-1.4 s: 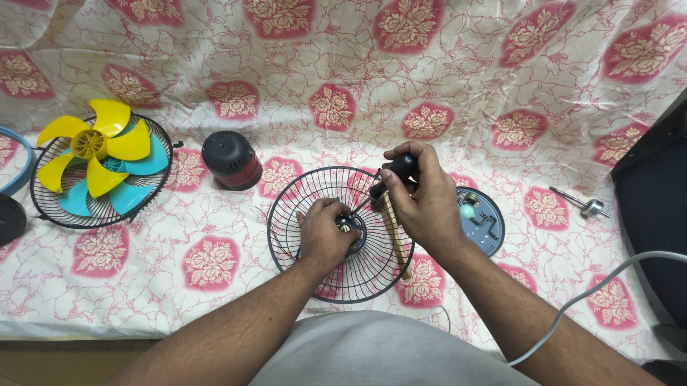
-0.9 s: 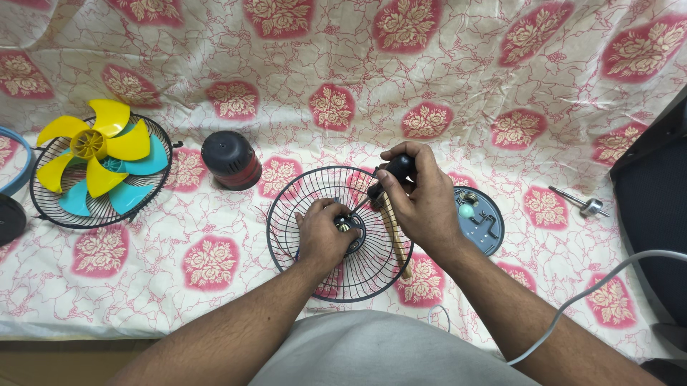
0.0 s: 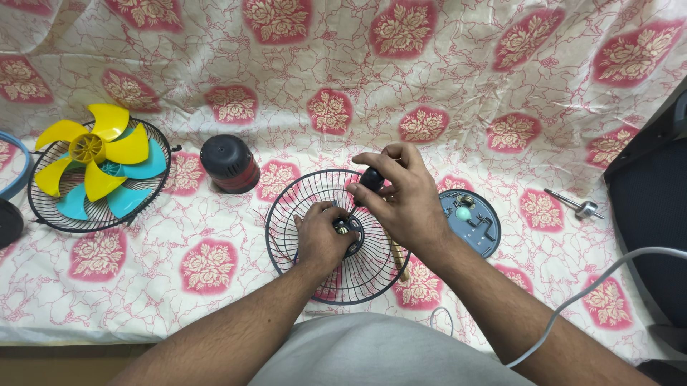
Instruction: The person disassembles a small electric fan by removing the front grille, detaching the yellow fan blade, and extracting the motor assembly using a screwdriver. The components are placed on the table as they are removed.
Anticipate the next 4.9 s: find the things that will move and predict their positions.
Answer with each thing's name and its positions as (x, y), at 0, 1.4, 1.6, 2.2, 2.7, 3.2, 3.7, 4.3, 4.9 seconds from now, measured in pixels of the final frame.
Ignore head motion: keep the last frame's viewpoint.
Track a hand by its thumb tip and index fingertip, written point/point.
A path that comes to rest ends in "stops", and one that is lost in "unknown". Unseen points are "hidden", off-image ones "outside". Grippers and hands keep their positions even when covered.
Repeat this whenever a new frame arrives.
black-handled screwdriver: (368, 184) (360, 178) (356, 186) (348, 193) (347, 185) (342, 196) (353, 176) (411, 270) (401, 276)
left hand: (357, 237)/(346, 217) (359, 237)/(346, 218) (358, 237)/(347, 218) (358, 237)/(346, 217) (356, 236)/(347, 217) (356, 229)/(342, 214) (358, 230)/(350, 216) (347, 227)/(344, 222) (352, 224)/(344, 227)
right hand: (350, 188)/(358, 161) (352, 179)/(345, 146) (336, 185)/(341, 156) (342, 183)/(340, 158) (344, 184)/(337, 157) (336, 205)/(330, 173) (347, 183)/(346, 154) (366, 220)/(374, 207) (359, 234)/(360, 227)

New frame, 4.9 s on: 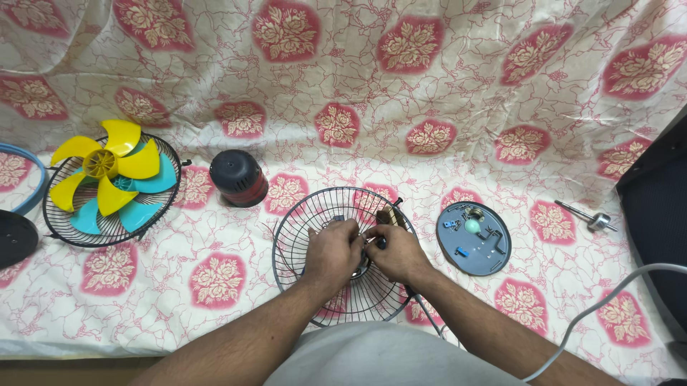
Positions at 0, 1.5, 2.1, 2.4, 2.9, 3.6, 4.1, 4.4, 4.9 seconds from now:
black-handled screwdriver: (411, 291) (441, 329) (440, 313) (432, 316) (384, 320) (402, 323) (416, 294) (423, 281) (432, 316)
black wire fan grille with open hub: (346, 255) (358, 256) (330, 206) (246, 180) (137, 198) (117, 177) stops
metal fan motor with wires: (362, 261) (362, 261) (362, 261) (362, 261) (362, 261) (362, 261) (345, 250) (348, 250) (356, 248)
left hand: (362, 238)/(354, 241) (303, 252)/(298, 255) (255, 219)/(264, 220) (205, 246)/(212, 238) (136, 238)/(141, 235) (282, 243)/(281, 240) (335, 275)/(326, 266) (336, 278)/(327, 268) (364, 271)/(331, 226)
right hand: (369, 248)/(369, 240) (411, 272)/(406, 277) (430, 241)/(409, 251) (412, 245)/(399, 249) (350, 254)/(344, 257) (375, 265)/(376, 271) (403, 275)/(415, 278) (412, 279)/(424, 284) (397, 260)/(399, 266)

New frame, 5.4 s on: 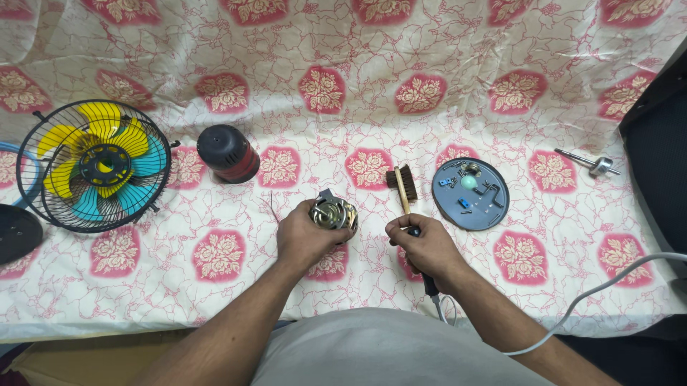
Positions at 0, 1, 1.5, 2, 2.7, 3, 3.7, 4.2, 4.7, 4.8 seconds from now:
black-handled screwdriver: (429, 284) (400, 274) (420, 265) (433, 261) (416, 244) (423, 238) (421, 239) (443, 190) (413, 251) (398, 244)
metal fan motor with wires: (333, 214) (343, 209) (316, 209) (326, 217) (318, 225) (317, 223) (308, 210) (293, 223) (319, 214) (321, 215)
left hand: (350, 235)/(322, 210) (337, 219)/(339, 227) (299, 210)/(328, 210) (324, 232)/(324, 209) (298, 225)/(325, 216) (296, 219)/(325, 212) (287, 206)/(313, 203) (278, 222)/(298, 222) (318, 221)/(309, 212) (323, 221)/(311, 212)
right hand: (387, 228)/(388, 234) (341, 226)/(373, 205) (380, 201)/(385, 195) (393, 192)/(388, 198) (387, 180)/(388, 181) (392, 168)/(389, 167) (421, 175)/(375, 152) (479, 112)/(438, 113) (360, 216)/(353, 209) (371, 203)/(366, 192)

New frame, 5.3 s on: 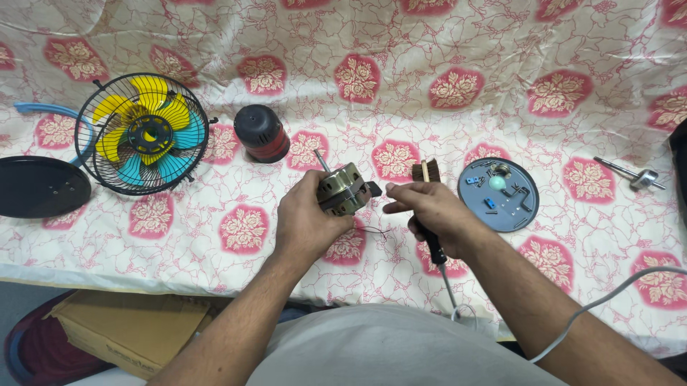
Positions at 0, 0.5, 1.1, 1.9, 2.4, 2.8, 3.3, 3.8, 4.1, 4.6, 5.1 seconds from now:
black-handled screwdriver: (437, 252) (399, 260) (425, 249) (413, 219) (421, 245) (421, 237) (414, 246) (407, 247) (413, 192) (401, 209) (397, 205)
metal fan motor with wires: (343, 190) (374, 187) (378, 191) (365, 195) (361, 189) (375, 186) (367, 193) (350, 194) (338, 205) (327, 203) (333, 200)
left hand: (350, 218)/(327, 182) (373, 223)/(353, 179) (339, 193)/(341, 180) (358, 219)/(346, 172) (373, 212)/(355, 173) (363, 193)/(357, 167) (352, 192)/(346, 173) (366, 209)/(342, 172) (350, 220)/(331, 182) (339, 214)/(319, 184) (343, 210)/(324, 181)
right hand: (391, 191)/(391, 200) (364, 193)/(364, 212) (372, 205)/(391, 189) (377, 202)/(380, 158) (364, 203)/(380, 174) (395, 175)/(389, 172) (382, 175)/(381, 185) (368, 188)/(377, 178) (453, 140)/(439, 145) (442, 201)/(428, 200) (429, 201)/(412, 210)

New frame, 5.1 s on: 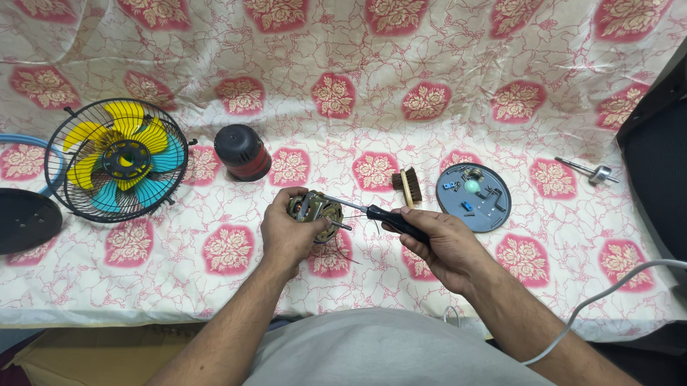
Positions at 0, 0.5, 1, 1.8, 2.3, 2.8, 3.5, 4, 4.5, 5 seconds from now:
black-handled screwdriver: (380, 214) (382, 215) (380, 214) (369, 217) (359, 211) (362, 205) (362, 200) (361, 210) (362, 217) (367, 214)
right hand: (410, 209)/(395, 218) (412, 208)/(398, 215) (411, 208)/(398, 217) (403, 208)/(378, 234) (366, 225)/(364, 203) (377, 210)/(380, 207) (364, 212)/(371, 184) (371, 223)/(383, 208) (376, 219)/(379, 226) (396, 199)/(392, 236)

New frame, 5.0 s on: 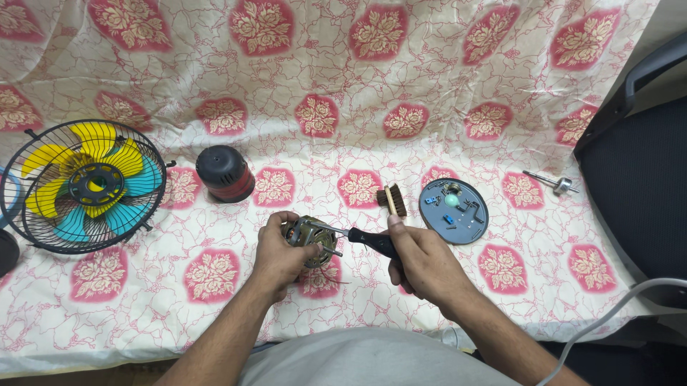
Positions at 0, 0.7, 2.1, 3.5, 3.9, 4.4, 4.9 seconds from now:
right hand: (390, 222)/(386, 257) (380, 240)/(379, 248) (387, 232)/(386, 240) (379, 258)/(375, 235) (398, 237)/(386, 235) (390, 233)/(374, 252) (371, 250)/(372, 244)

